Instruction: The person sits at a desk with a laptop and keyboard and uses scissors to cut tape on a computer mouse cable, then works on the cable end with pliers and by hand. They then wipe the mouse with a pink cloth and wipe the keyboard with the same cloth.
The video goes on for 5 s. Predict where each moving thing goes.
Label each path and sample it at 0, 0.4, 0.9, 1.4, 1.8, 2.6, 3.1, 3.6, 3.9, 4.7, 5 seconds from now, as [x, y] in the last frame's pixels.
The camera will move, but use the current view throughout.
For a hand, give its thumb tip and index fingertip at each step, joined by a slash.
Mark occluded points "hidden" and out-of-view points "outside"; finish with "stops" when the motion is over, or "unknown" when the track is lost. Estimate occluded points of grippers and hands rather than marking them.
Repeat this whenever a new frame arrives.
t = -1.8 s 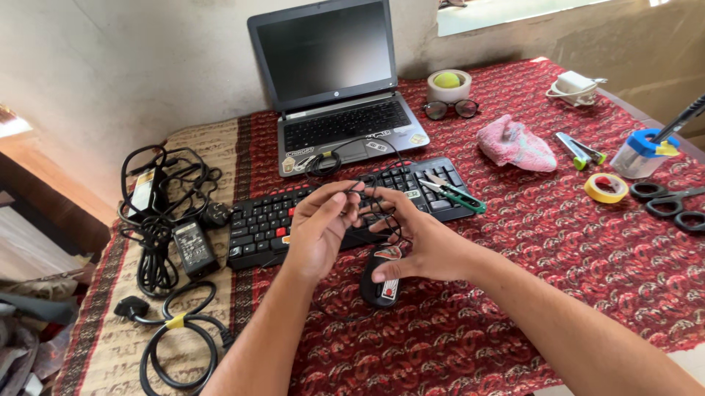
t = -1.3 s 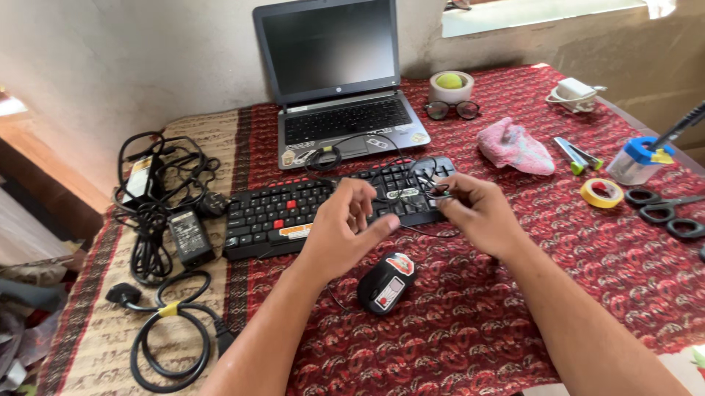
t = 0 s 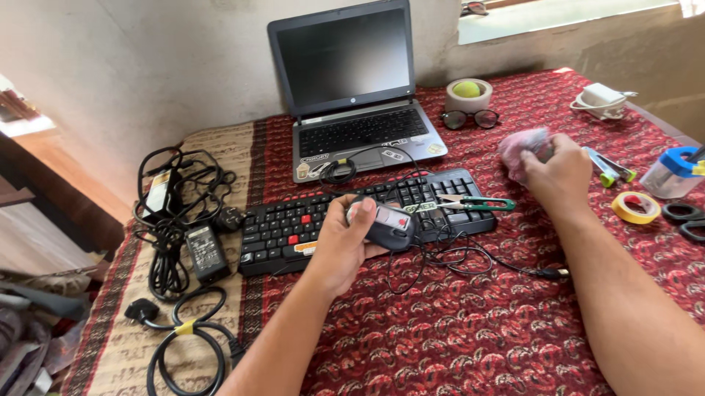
black wired mouse with stickers: [383, 224] [385, 202] [381, 214] [377, 225] [374, 234] [368, 194] [374, 220] [381, 245] [379, 223] [317, 190] [346, 204]
pink patterned cloth: [523, 152] [498, 171] [385, 207] [390, 205] [393, 192] [403, 191] [411, 178] [385, 197] [399, 190] [361, 230] [392, 211]
left hand: [366, 202]/[365, 202] [374, 201]/[380, 191] [343, 195]/[370, 184] [344, 197]/[380, 187] [346, 195]/[375, 181] [360, 189]/[363, 162] [379, 207]/[396, 183] [360, 202]/[384, 191] [353, 199]/[385, 189] [288, 187]/[332, 167] [312, 190]/[356, 176]
right hand: [525, 154]/[545, 147] [516, 145]/[503, 139] [373, 279]/[365, 239] [373, 282]/[369, 232] [369, 277]/[374, 217] [384, 265]/[377, 213] [397, 231]/[400, 210] [364, 272]/[366, 217] [371, 262]/[382, 227] [340, 314]/[336, 249] [350, 291]/[360, 229]

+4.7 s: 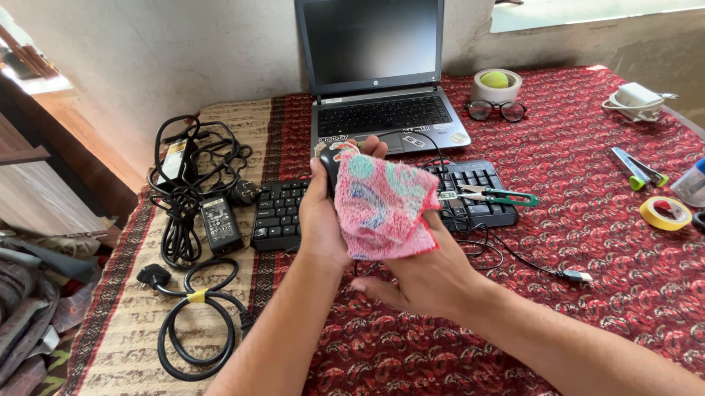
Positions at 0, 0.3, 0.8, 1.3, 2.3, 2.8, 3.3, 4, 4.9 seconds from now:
black wired mouse with stickers: [337, 165] [365, 181] [355, 173] [395, 225] [392, 231] [402, 216] [411, 201] [397, 192] [392, 200]
pink patterned cloth: [383, 206] [416, 189] [398, 201] [416, 183] [413, 180] [394, 198] [424, 163] [427, 166] [429, 179]
left hand: [310, 158]/[355, 141] [333, 164]/[378, 152] [335, 164]/[381, 153] [361, 173]/[398, 164] [365, 170]/[394, 173] [361, 171]/[392, 168] [401, 181]/[401, 161] [366, 177]/[395, 167] [371, 173]/[398, 165]
right hand: [357, 289]/[356, 223] [368, 266]/[380, 206] [358, 291]/[364, 231] [394, 260]/[403, 221] [380, 254]/[401, 232] [381, 276]/[378, 237] [435, 209]/[419, 167] [395, 228]/[411, 210] [407, 223]/[426, 230]

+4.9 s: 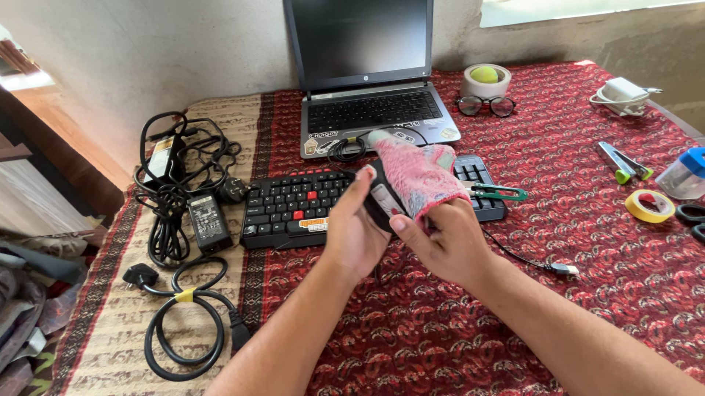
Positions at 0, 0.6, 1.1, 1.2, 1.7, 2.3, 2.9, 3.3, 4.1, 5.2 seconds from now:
black wired mouse with stickers: [382, 198] [368, 193] [395, 193] [400, 197] [405, 206] [396, 208] [387, 210] [387, 183] [383, 182] [392, 185]
pink patterned cloth: [419, 176] [418, 189] [418, 164] [422, 165] [420, 167] [391, 185] [403, 173] [422, 171] stops
left hand: [361, 171]/[389, 163] [351, 164]/[372, 162] [396, 188]/[395, 170] [406, 191]/[400, 172] [398, 185]/[417, 172] [335, 168]/[391, 163] [367, 167]/[400, 159] [389, 186]/[381, 145] [393, 193]/[378, 148] [394, 193]/[383, 152]
right hand: [398, 220]/[417, 227] [399, 226]/[398, 222] [420, 221]/[409, 185] [421, 202]/[416, 185] [425, 208]/[419, 176] [373, 264]/[376, 217] [382, 233]/[395, 194] [422, 200]/[418, 188] [409, 205]/[412, 189] [416, 212]/[414, 191]

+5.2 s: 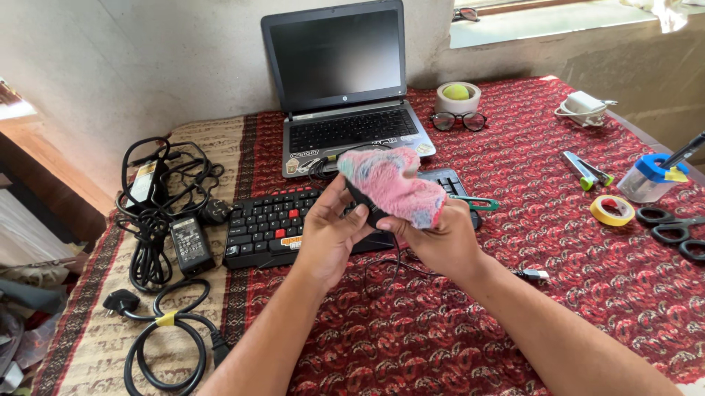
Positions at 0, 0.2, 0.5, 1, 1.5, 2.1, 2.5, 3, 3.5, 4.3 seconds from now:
black wired mouse with stickers: [365, 199] [359, 213] [367, 214] [381, 217] [365, 209] [352, 203] [337, 205] [328, 208] [354, 214] [364, 226]
pink patterned cloth: [393, 185] [386, 192] [369, 190] [386, 173] [388, 180] [385, 184] [377, 204] [371, 209] [379, 197] [390, 192]
left hand: [366, 207]/[355, 168] [364, 212]/[356, 171] [354, 203]/[354, 174] [374, 217]/[379, 183] [338, 193]/[369, 192] [316, 189]/[354, 186] [310, 184]/[342, 181] [303, 185]/[336, 180] [327, 183]/[351, 187] [341, 190]/[368, 186]
right hand: [387, 224]/[385, 204] [391, 226]/[384, 212] [371, 236]/[359, 214] [396, 205]/[382, 184] [382, 214]/[373, 184] [369, 222]/[384, 239] [358, 257]/[362, 239] [357, 271]/[355, 232] [358, 256]/[361, 196] [383, 225]/[371, 198]

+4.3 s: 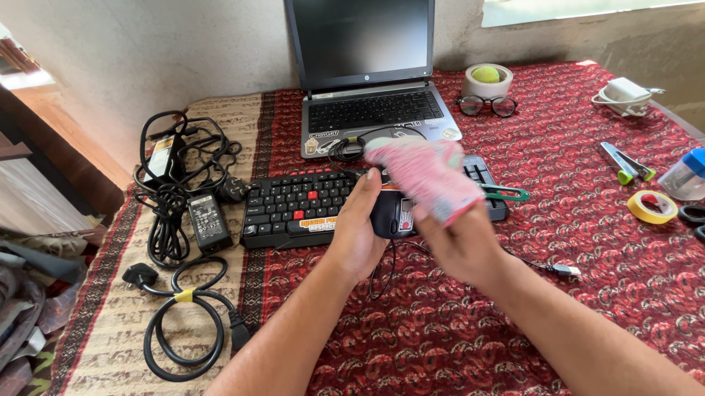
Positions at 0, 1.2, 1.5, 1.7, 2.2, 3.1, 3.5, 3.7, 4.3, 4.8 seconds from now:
black wired mouse with stickers: [391, 211] [339, 169] [362, 167] [352, 175] [361, 177] [376, 181] [387, 179] stops
pink patterned cloth: [426, 176] [395, 197] [441, 181] [429, 189] [402, 187] [412, 168] [425, 156] [409, 170] [431, 155] [438, 163]
left hand: [369, 172]/[396, 169] [322, 164]/[347, 152] [346, 162]/[334, 151] [358, 160]/[358, 158] [352, 171]/[378, 156] [369, 172]/[376, 162] [377, 178]/[384, 167] [367, 177]/[375, 163] [370, 169]/[381, 166] [394, 188]/[376, 153]
right hand: [418, 210]/[404, 182] [389, 246]/[386, 230] [433, 201]/[421, 190] [399, 223]/[396, 204] [387, 239]/[376, 206] [402, 209]/[402, 208] [407, 202]/[415, 212] [407, 220]/[410, 222] [411, 181]/[409, 184] [441, 194]/[426, 181]

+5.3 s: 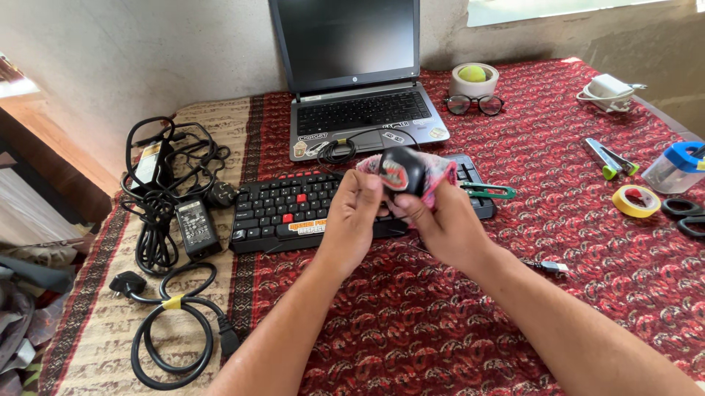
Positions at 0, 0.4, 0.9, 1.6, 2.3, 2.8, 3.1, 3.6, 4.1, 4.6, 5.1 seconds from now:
black wired mouse with stickers: [402, 173] [400, 195] [386, 192] [368, 189] [375, 190] [412, 199] [419, 196] [396, 174] [375, 155] [379, 156] [368, 156]
pink patterned cloth: [434, 173] [431, 206] [353, 148] [382, 159] [387, 152] [391, 170] [391, 168] [475, 117] [412, 178] [455, 188] [409, 215]
left hand: [376, 177]/[383, 187] [390, 187]/[385, 167] [368, 190]/[365, 169] [376, 189]/[369, 160] [374, 183]/[388, 158] [411, 206]/[413, 176] [416, 209]/[416, 176] [387, 190]/[390, 163] [390, 201]/[379, 157] [382, 185]/[366, 147] [379, 183]/[353, 143]
right hand: [399, 195]/[399, 186] [415, 177]/[420, 197] [387, 215]/[378, 173] [386, 219]/[392, 154] [400, 201]/[392, 154] [435, 159]/[411, 167] [442, 151]/[424, 180] [462, 154]/[446, 158] [411, 199]/[400, 182] [404, 198]/[418, 176] [392, 228]/[389, 220]

